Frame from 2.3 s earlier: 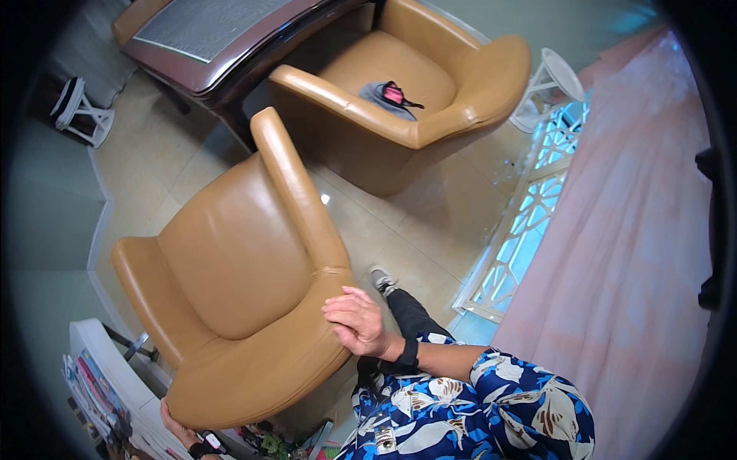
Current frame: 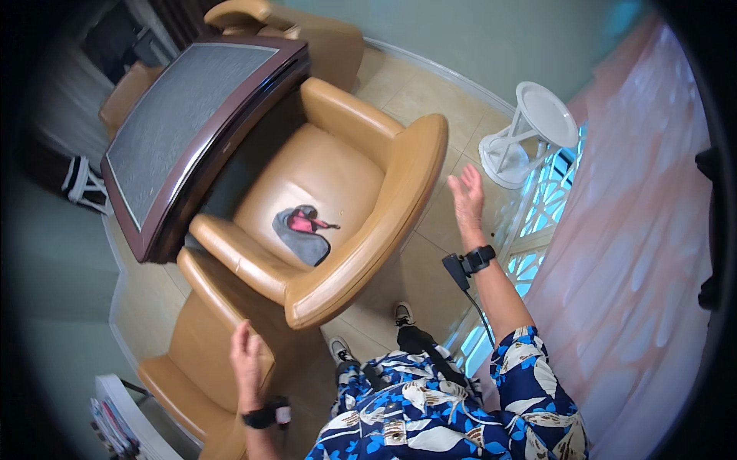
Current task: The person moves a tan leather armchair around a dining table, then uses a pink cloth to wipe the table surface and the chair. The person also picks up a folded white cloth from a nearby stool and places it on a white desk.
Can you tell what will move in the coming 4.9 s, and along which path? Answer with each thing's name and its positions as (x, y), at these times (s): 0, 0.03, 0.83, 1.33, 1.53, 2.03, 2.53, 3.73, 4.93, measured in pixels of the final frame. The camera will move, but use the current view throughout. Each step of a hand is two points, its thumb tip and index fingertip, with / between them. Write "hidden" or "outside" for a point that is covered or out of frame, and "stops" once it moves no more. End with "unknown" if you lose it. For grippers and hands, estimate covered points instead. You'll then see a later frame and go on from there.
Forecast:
tan leather armchair: (328, 201) (328, 201) (328, 208) (329, 207) (325, 204) (329, 205) (331, 212) (358, 208) (343, 205)
left hand: (250, 339)/(243, 324) (260, 333)/(252, 318) (271, 322)/(280, 320) (290, 324)/(300, 322) (285, 329)/(296, 323) (282, 327)/(288, 323) (306, 325)/(301, 321) (280, 344)/(278, 338) (329, 332)/(324, 320)
right hand: (453, 181)/(470, 170) (448, 177)/(467, 165) (417, 148)/(440, 126) (419, 137)/(432, 113) (410, 131)/(420, 109) (410, 128)/(419, 112) (422, 121)/(428, 111) (478, 157)/(465, 156) (444, 95)/(439, 99)

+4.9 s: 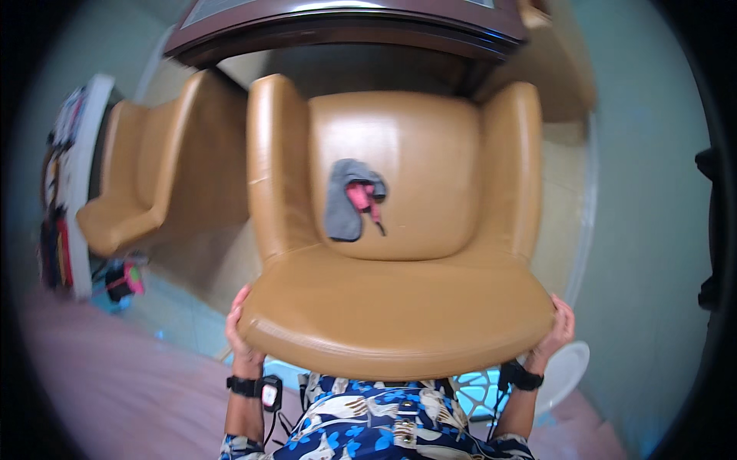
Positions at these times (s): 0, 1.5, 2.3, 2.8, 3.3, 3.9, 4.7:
tan leather armchair: (155, 172) (155, 172) (147, 186) (141, 182) (148, 186) (124, 188) (93, 189)
tan leather armchair: (394, 219) (372, 194) (352, 197) stops
left hand: (236, 307)/(248, 285) (205, 294)/(215, 294) (90, 228)/(91, 230) (93, 209)/(94, 208) (91, 219)/(93, 217) stops
right hand: (560, 309)/(554, 303) (353, 329)/(362, 316) (156, 222)/(160, 220) (181, 208)/(187, 208) (185, 217)/(187, 218) (182, 225)/(186, 228) (135, 265)/(136, 254)

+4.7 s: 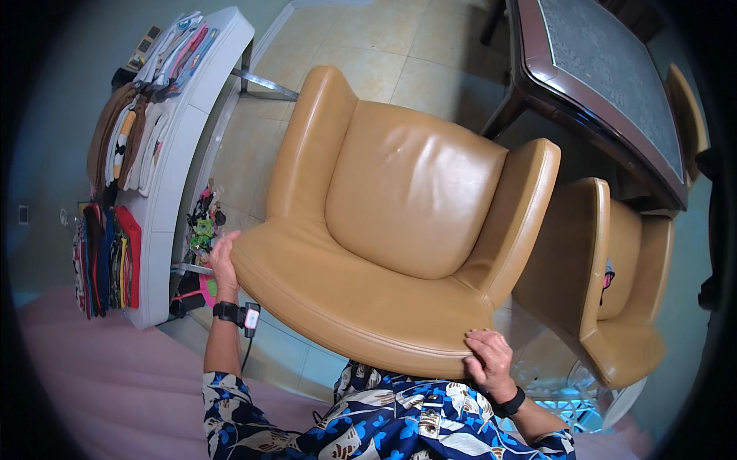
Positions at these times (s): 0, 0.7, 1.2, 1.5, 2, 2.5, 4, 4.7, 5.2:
tan leather armchair: (391, 224) (402, 219) (395, 216) (379, 215) (406, 225) (403, 224) (447, 250) (443, 236) (450, 224)
left hand: (226, 239)/(235, 233) (243, 243)/(259, 240) (242, 242)/(259, 239) (253, 242)/(279, 237) (304, 165)/(298, 140) (322, 141)/(316, 117) (340, 157)/(341, 161) (349, 108)/(345, 116) (340, 126)/(337, 127)
right hand: (466, 357)/(471, 342) (499, 342)/(501, 338) (500, 345)/(515, 340) (454, 340)/(487, 356) (426, 328)/(460, 344) (374, 318)/(408, 348) (410, 370)/(447, 399) (431, 370)/(467, 396) (462, 382)/(479, 411)

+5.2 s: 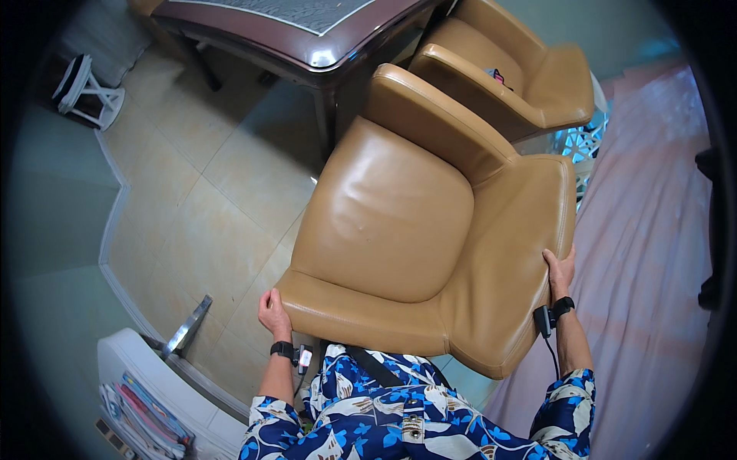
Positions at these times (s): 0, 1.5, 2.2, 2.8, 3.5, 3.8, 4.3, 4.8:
tan leather armchair: (420, 224) (427, 229) (427, 222) (433, 214) (436, 209) (437, 211) (432, 205) (429, 204)
left hand: (274, 289)/(271, 291) (264, 295)/(265, 301) (265, 281)/(268, 290) (257, 252)/(261, 261) (259, 242)/(266, 252) stops
right hand: (548, 251)/(573, 241) (544, 257)/(569, 247) (540, 260)/(568, 251) (545, 251)/(570, 248) (539, 258)/(571, 253) (538, 255)/(570, 250) (535, 267)/(567, 261) (537, 256)/(568, 250)

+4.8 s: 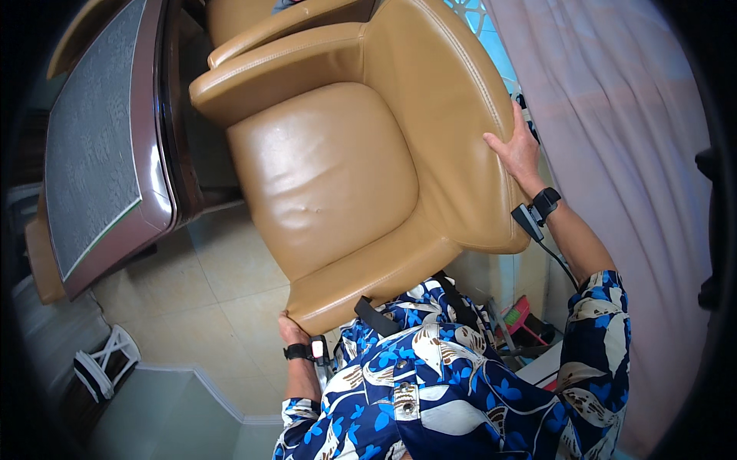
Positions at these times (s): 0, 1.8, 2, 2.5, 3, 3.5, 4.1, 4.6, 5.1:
tan leather armchair: (355, 161) (214, 230) (219, 252) (235, 276) (234, 248) (248, 288) stops
gray and pink cloth: (286, 3) (286, 3) (286, 3) (286, 3) (286, 3) (239, 62) (154, 117) (281, 244) (268, 198)
left hand: (284, 310)/(294, 308) (286, 333)/(287, 321) (300, 347)/(297, 338) (332, 365)/(329, 358) (341, 358)/(342, 355) (359, 398)/(361, 403) (346, 392)/(347, 394) (341, 388)/(330, 379) (355, 369)/(344, 362)
right hand: (487, 135)/(516, 101) (230, 199)/(211, 148) (226, 209)/(203, 178) (216, 213)/(209, 202) (123, 110)/(123, 105) (226, 71)/(203, 69) (146, 131)/(135, 124) (294, 263)/(267, 276) (298, 238)/(269, 258)

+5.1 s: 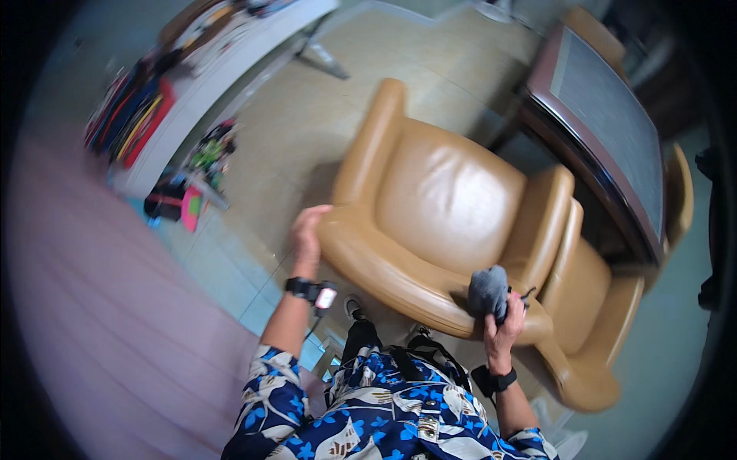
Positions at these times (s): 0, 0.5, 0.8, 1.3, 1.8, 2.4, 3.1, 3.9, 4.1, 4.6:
gray and pink cloth: (491, 293) (444, 270) (437, 270) (375, 231) (390, 231) (393, 241) (279, 126) (289, 117) (300, 113) (350, 57)
left hand: (313, 214)/(326, 210) (349, 225)/(357, 222) (350, 229)/(358, 223) (363, 243)/(369, 240) (284, 263)/(290, 266) (266, 224)/(270, 231) (277, 139)/(282, 110) (270, 104)/(280, 107) (283, 103)/(279, 103) (307, 53)/(310, 45)
right hand: (487, 316)/(502, 297) (453, 295)/(465, 267) (449, 293)/(454, 268) (396, 246)/(390, 222) (405, 249)/(401, 228) (396, 262)/(397, 238) (282, 121)/(290, 121) (291, 115)/(297, 112) (310, 103)/(312, 102) (377, 59)/(374, 53)

